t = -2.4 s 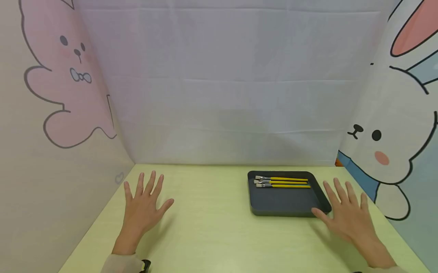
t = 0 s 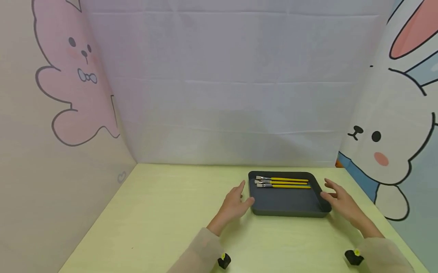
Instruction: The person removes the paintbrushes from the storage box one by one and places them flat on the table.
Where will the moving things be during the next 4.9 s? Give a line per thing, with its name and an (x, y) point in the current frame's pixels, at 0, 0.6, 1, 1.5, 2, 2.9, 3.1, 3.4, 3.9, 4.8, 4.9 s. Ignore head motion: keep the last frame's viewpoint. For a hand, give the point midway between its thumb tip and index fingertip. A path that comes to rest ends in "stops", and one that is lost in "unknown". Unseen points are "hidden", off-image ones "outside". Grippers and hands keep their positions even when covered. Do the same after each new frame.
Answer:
dark gray tray: (289, 194) (288, 194) (288, 194) (285, 194) (279, 195) (266, 197) (262, 197) (259, 198) (253, 200) (244, 204) (242, 204)
left hand: (247, 189) (250, 192) (250, 194) (246, 194) (240, 194) (226, 196) (223, 197) (220, 198) (214, 200) (204, 205) (203, 206)
right hand: (322, 185) (321, 188) (321, 190) (318, 192) (311, 193) (298, 195) (295, 195) (292, 196) (286, 198) (277, 203) (276, 203)

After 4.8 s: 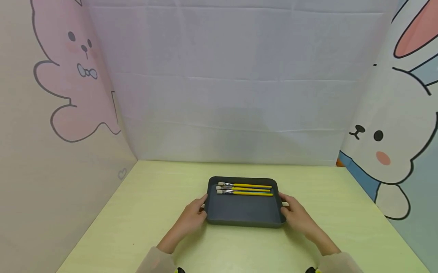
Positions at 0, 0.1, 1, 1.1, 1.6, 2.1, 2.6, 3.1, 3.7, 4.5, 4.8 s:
dark gray tray: (245, 202) (244, 202) (233, 204) stops
left hand: (205, 203) (204, 203) (194, 205) (193, 205) (192, 205) (191, 205) (197, 206) stops
right hand: (279, 201) (278, 201) (268, 203) (267, 203) (267, 203) (266, 203) (268, 200) (273, 195) (271, 189) (259, 181) (254, 180)

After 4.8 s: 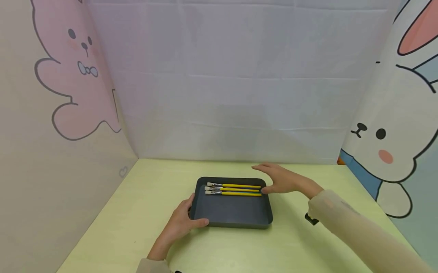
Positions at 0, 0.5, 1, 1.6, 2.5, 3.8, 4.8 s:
yellow paintbrush: (233, 193) (233, 193) (233, 193) (233, 193) (232, 194) (233, 192) (260, 177)
right hand: (255, 179) (246, 181) (239, 185) (235, 191) (234, 195) (238, 191) (263, 177)

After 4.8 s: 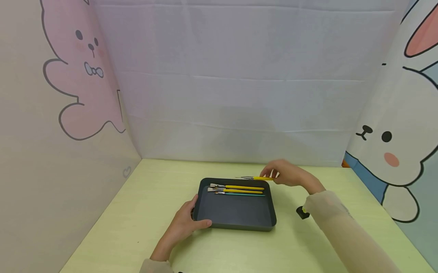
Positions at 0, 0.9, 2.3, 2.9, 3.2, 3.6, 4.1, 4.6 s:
yellow paintbrush: (264, 178) (287, 180) (301, 190) (300, 190) (300, 191) (300, 193) stops
right hand: (266, 179) (290, 181) (304, 190) (304, 190) (304, 190) (302, 193) stops

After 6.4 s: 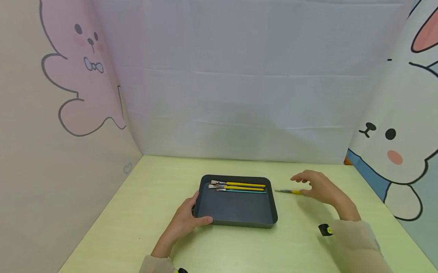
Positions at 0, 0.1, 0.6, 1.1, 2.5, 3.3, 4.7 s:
right hand: (294, 186) (293, 186) (281, 187) (264, 185) (238, 194) (239, 196) (244, 188)

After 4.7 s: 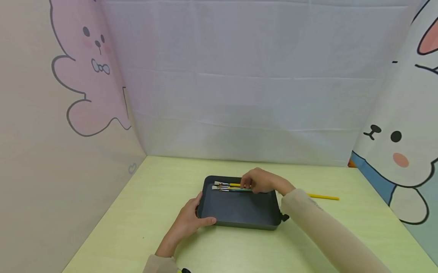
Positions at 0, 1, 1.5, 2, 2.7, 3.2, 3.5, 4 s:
thin teal paintbrush: (246, 190) (269, 182) (279, 182) (291, 186) (300, 189) (306, 189) (306, 191) (307, 194)
right hand: (247, 189) (274, 183) (284, 183) (295, 188) (302, 192) (311, 192) (310, 194) (310, 196)

